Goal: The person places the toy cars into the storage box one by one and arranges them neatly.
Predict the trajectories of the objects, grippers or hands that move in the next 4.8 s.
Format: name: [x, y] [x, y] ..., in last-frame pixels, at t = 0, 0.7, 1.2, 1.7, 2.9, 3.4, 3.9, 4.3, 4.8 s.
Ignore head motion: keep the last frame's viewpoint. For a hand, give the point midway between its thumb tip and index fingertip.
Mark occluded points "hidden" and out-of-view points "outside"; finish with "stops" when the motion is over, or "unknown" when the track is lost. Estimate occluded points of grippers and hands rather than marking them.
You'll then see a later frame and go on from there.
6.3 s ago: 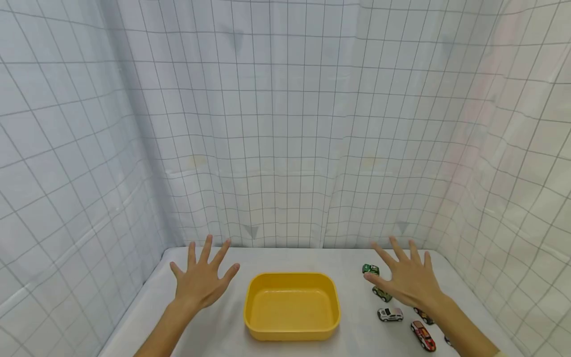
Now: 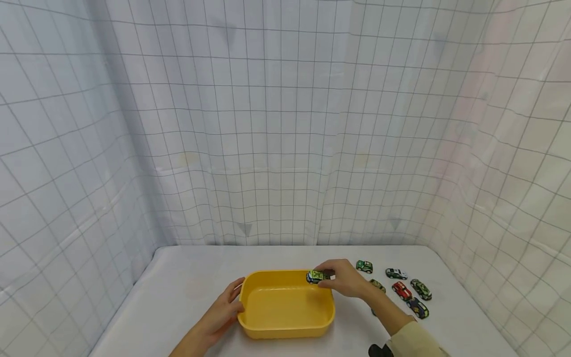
green and blue toy car: [318, 278] [295, 282] [281, 286] [267, 290] stops
right hand: [306, 278] [285, 282] [269, 287] [255, 291] [256, 290] [261, 287] [271, 283] [278, 281] [287, 281]

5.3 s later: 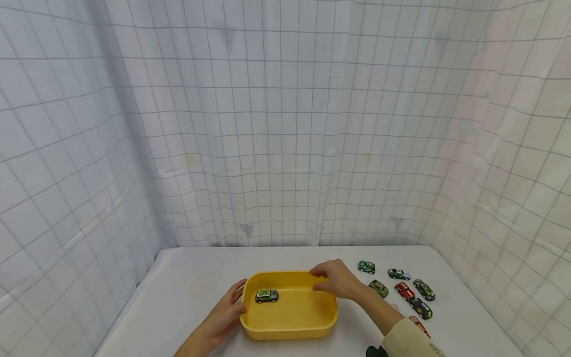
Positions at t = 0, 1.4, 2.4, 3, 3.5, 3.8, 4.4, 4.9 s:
right hand: [302, 281] [336, 281] [354, 286] [362, 288] [371, 293] [376, 296] [384, 302] [394, 310]

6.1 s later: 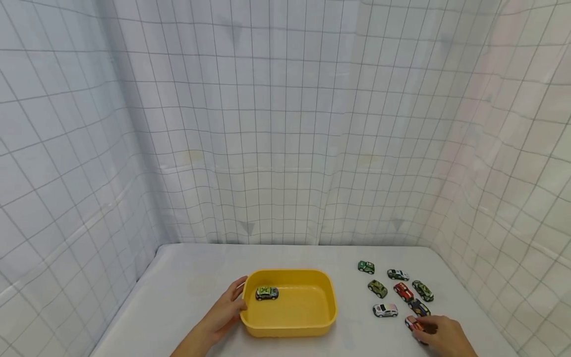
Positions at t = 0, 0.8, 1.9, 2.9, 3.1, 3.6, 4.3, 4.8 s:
red and orange toy car: [417, 328] [415, 313] [398, 294] [376, 284] [371, 283] [363, 282] [346, 277] [333, 277]
right hand: [404, 328] [400, 311] [385, 295] [363, 286] [358, 284] [349, 283] [334, 279] [320, 279]

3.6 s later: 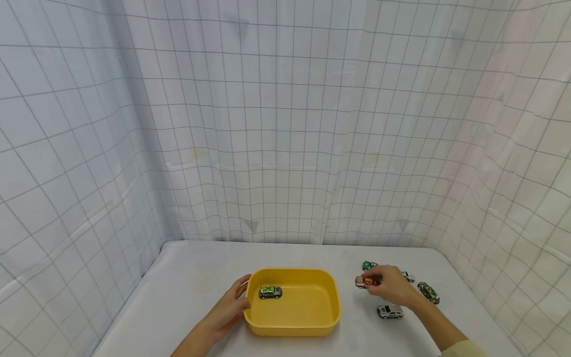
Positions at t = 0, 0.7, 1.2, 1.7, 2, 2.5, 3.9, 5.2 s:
red and orange toy car: [368, 283] [351, 278] [337, 277] [325, 278] [319, 278] [314, 278] [294, 286] [293, 291]
right hand: [354, 283] [338, 280] [324, 279] [314, 279] [307, 279] [301, 280] [282, 288] [282, 292]

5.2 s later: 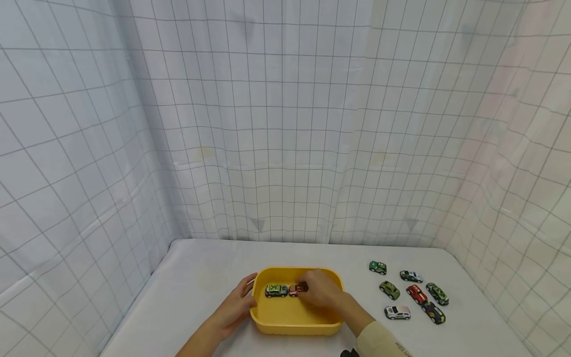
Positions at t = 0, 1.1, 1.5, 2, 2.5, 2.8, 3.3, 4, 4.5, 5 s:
right hand: [288, 291] [292, 283] [297, 281] [302, 280] [309, 278] [315, 277] [331, 275] [352, 277] [373, 281] [397, 286]

